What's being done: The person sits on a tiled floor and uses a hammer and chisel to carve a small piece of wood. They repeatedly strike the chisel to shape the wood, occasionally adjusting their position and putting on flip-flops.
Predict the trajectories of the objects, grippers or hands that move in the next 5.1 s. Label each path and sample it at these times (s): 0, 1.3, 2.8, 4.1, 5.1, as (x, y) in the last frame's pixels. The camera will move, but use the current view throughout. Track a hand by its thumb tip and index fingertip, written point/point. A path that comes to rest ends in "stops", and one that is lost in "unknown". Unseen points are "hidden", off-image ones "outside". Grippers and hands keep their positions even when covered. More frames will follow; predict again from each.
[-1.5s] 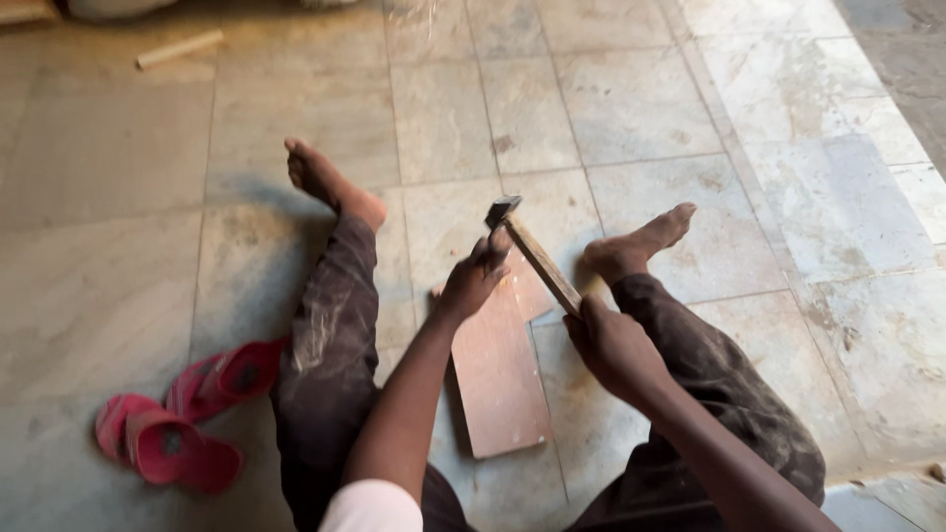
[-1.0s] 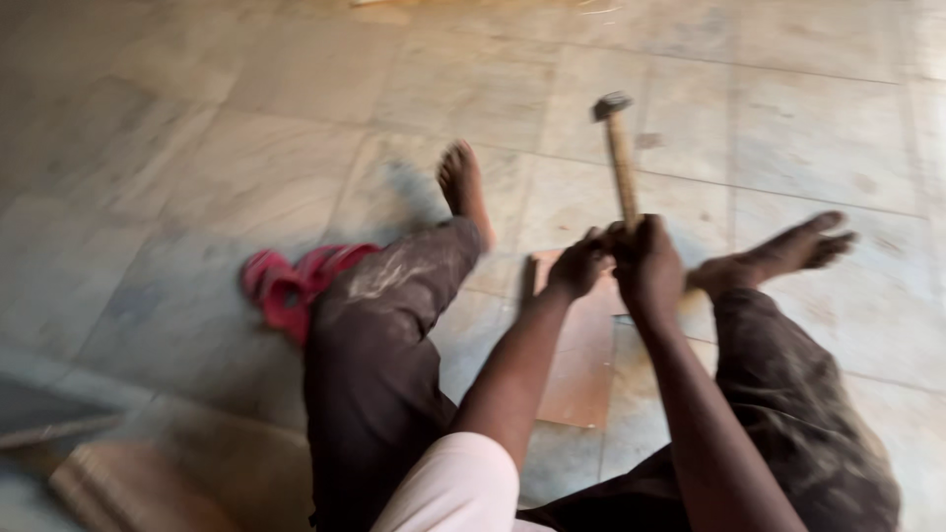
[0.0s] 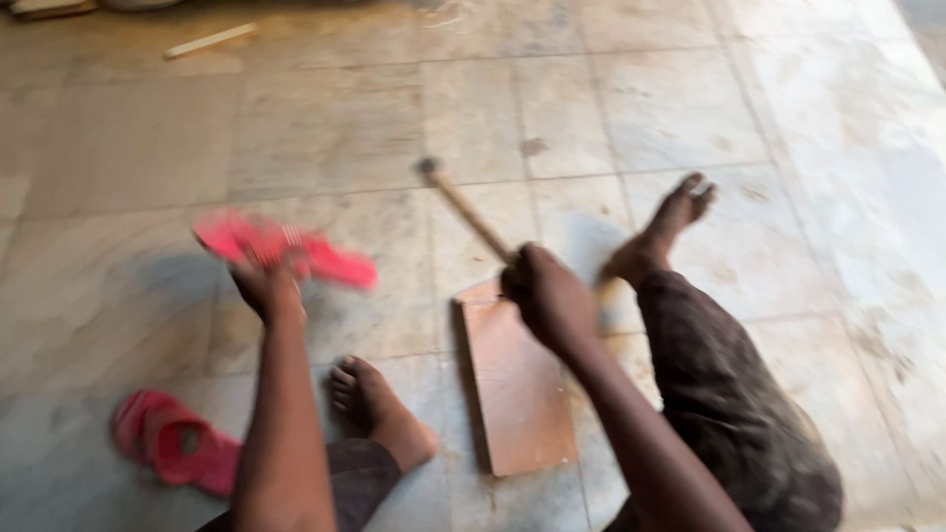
wooden-handled hammer: (476, 225) (552, 194) (502, 176) (496, 200) (525, 366)
wooden-handled chisel: (510, 284) hidden hidden (498, 255) (512, 258)
red flip-flop: (285, 253) (743, 253) (651, 208) stops
left hand: (282, 259)/(238, 237) (725, 271)/(724, 266) (497, 240)/(508, 230) (494, 261)/(496, 261) (520, 275)/(507, 253)
right hand: (509, 278)/(520, 274) (574, 249)/(581, 248) (521, 234)/(526, 228) (495, 260)/(518, 248) (525, 397)/(540, 397)

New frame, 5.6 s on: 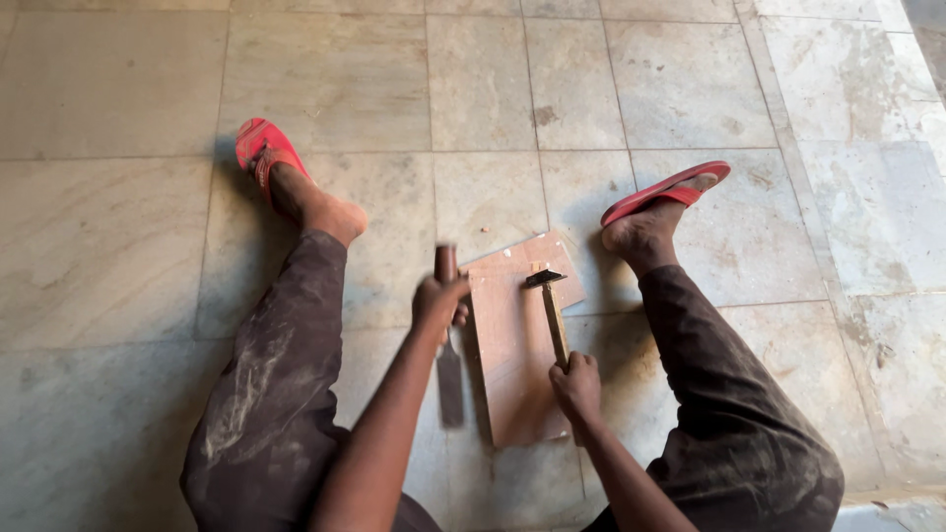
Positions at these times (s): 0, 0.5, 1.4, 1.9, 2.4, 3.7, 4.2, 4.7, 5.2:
wooden-handled hammer: (556, 328) (560, 317) (734, 243) (636, 268) (590, 266) (715, 199) (663, 256) (604, 263) (604, 258)
wooden-handled chisel: (448, 328) (484, 300) (505, 173) (485, 254) (470, 285) (565, 257) (505, 255) (491, 285) (579, 222)
long plywood board with one white face: (514, 355) (529, 353) (550, 231) (517, 298) (493, 302) (694, 283) (558, 278) (519, 294) (513, 295)
left hand: (469, 278)/(459, 283) (505, 313)/(493, 315) (556, 200)/(566, 198) (522, 271)/(527, 268) (499, 289)/(510, 281) (590, 271)/(582, 246) (534, 263)/(545, 249) (516, 285)/(519, 272) (606, 230)/(592, 214)
right hand: (558, 366)/(566, 366) (554, 355)/(563, 348) (684, 279)/(690, 278) (607, 302)/(614, 281) (572, 304)/(576, 280) (683, 264)/(708, 242) (621, 279)/(632, 276) (575, 293)/(584, 278) (573, 287)/(584, 278)

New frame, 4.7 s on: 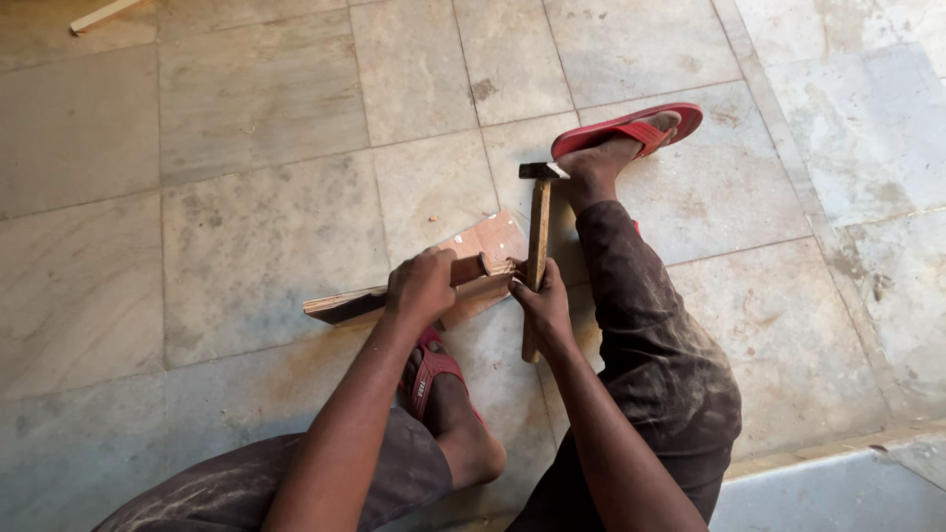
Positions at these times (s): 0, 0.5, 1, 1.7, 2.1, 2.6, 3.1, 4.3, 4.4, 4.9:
wooden-handled hammer: (538, 245) (540, 240) (531, 228) (530, 222) (514, 233) (540, 248) (525, 252) (536, 321) (540, 323) (568, 321)
wooden-handled chisel: (421, 284) (458, 219) (423, 211) (476, 162) (512, 165) (483, 192) (472, 281) (471, 314) (474, 313) (497, 306)
long plywood board with one white face: (414, 299) (415, 298) (430, 306) (441, 307) (493, 293) (477, 292) (487, 296) (422, 352) (423, 360) (444, 352)
small brown plywood piece with white spots: (485, 248) (485, 248) (485, 248) (485, 248) (485, 248) (485, 248) (485, 248) (499, 351) (504, 351) (511, 336)
left hand: (447, 280)/(448, 267) (484, 224)/(473, 208) (465, 220)/(437, 205) (533, 186)/(492, 158) (553, 186)/(525, 160) (513, 204)/(489, 194) (489, 301)/(467, 277) (503, 305)/(503, 289) (510, 303)/(509, 288) (537, 295)/(540, 290)
right hand: (511, 280)/(521, 263) (511, 274)/(523, 263) (509, 267)/(520, 255) (507, 262)/(518, 251) (495, 269)/(504, 258) (530, 288)/(541, 272) (540, 292)/(542, 265) (525, 356)/(552, 346) (537, 355)/(559, 340) (547, 345)/(573, 347)

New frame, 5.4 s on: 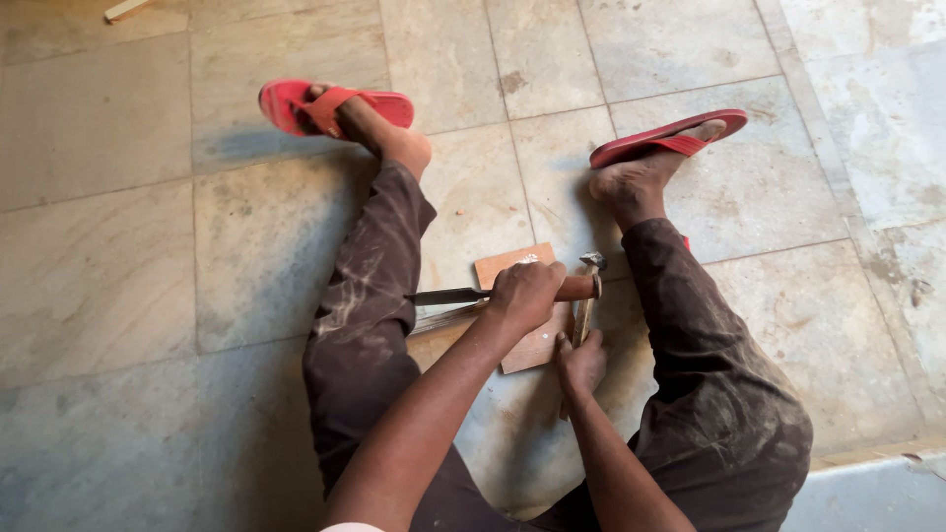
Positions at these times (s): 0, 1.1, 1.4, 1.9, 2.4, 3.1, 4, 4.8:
wooden-handled hammer: (582, 315) (587, 254) (589, 235) (586, 256) (591, 258) (587, 357) (522, 289) (561, 272)
wooden-handled chisel: (506, 291) (540, 252) (565, 249) (495, 240) (484, 270) (415, 287) (495, 270) (539, 288)
long plywood board with one white face: (458, 325) (450, 323) (477, 312) (527, 298) (530, 302) (506, 340) (492, 335) (492, 335)
left hand: (543, 290)/(549, 283) (594, 264)/(569, 257) (615, 260)/(587, 253) (548, 241)/(523, 242) (534, 269)/(502, 247) (489, 350)/(512, 341) (497, 388)/(507, 369) outside
right hand: (560, 335)/(584, 340) (561, 276)/(570, 276) (557, 278)/(574, 251) (558, 273)/(566, 273) (569, 274)/(573, 271) (555, 331)/(565, 319) (504, 302)/(507, 300) (539, 312)/(554, 300)

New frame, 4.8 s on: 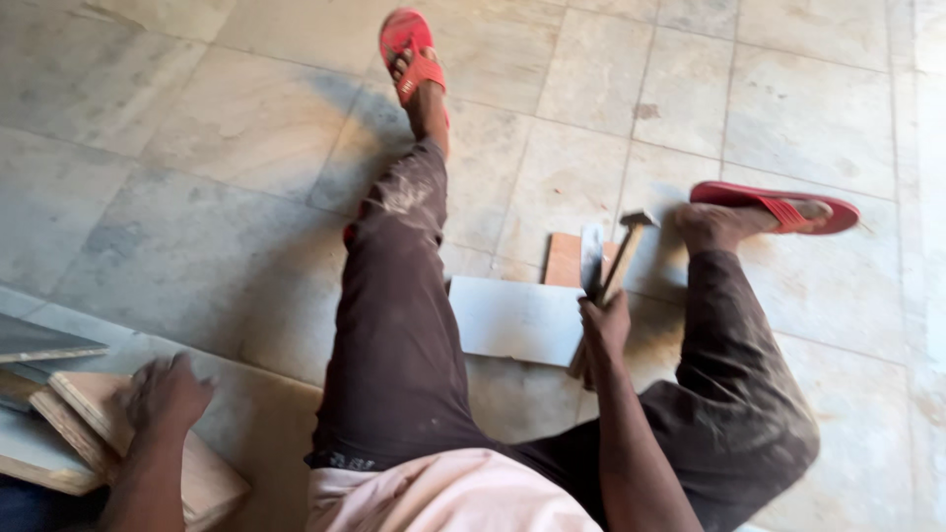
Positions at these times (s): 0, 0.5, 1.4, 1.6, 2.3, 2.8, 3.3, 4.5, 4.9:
wooden-handled hammer: (616, 275) (636, 165) (199, 17) (200, 29) (310, 59) (353, 149) (341, 151) (331, 65) (329, 68)
wooden-handled chisel: (591, 281) (600, 189) outside outside (342, 62) (371, 148) (357, 152) (345, 68) (348, 84)
thin white wood strip: outside outside outside outside outside outside outside (366, 20) (397, 135)
left hand: (220, 392)/(191, 369) (247, 184)/(231, 153) outside/(258, 8) (228, 15)/(244, 20) (333, 49)/(326, 59) (381, 137)/(374, 158) (364, 144)/(360, 160) (350, 59)/(342, 69) (352, 79)/(339, 84)
right hand: (583, 301)/(600, 298) (599, 212)/(618, 203) (248, 7)/outside (233, 16)/outside (404, 56)/(388, 19) (447, 35)/(415, 1) (433, 40)/(405, 22) (403, 72)/(394, 54) (414, 134)/(404, 130)

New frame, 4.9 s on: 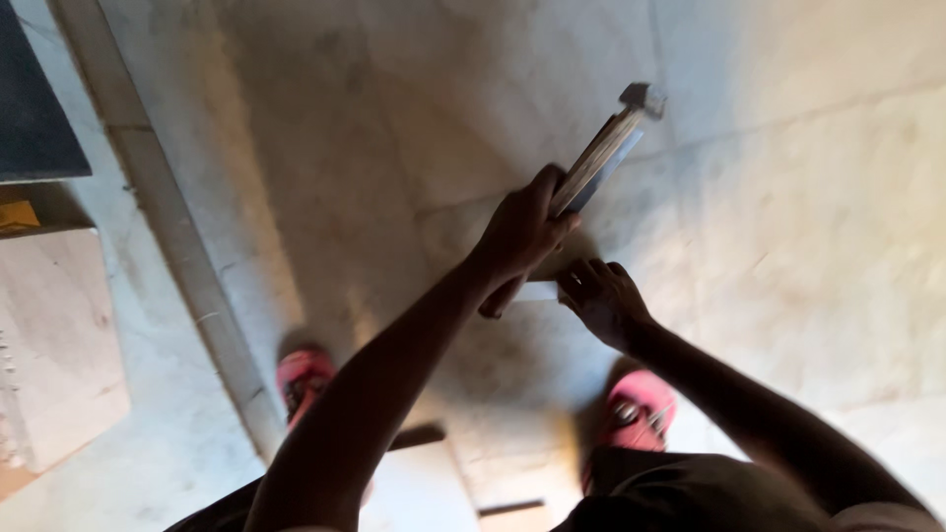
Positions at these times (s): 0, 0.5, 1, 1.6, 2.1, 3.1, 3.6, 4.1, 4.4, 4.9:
wooden-handled hammer: (588, 163) (523, 270) (534, 474) outside outside outside outside outside outside outside
wooden-handled chisel: (569, 214) (509, 307) (484, 486) outside outside outside outside outside outside outside
long plywood board with one white face: (421, 488) (421, 488) (421, 488) (421, 488) (439, 477) (495, 479) (496, 519) (497, 525) (500, 509) (481, 513)
thin white wood strip: (544, 291) (441, 442) (441, 442) (441, 442) (441, 442) (441, 442) (465, 398) (470, 414) (477, 413) (475, 463)
left hand: (578, 221)/(567, 193) (524, 310)/(526, 277) unknown
right hand: (565, 301)/(567, 284) (548, 417)/(585, 378) (479, 436)/(560, 434) outside outside outside outside outside outside outside

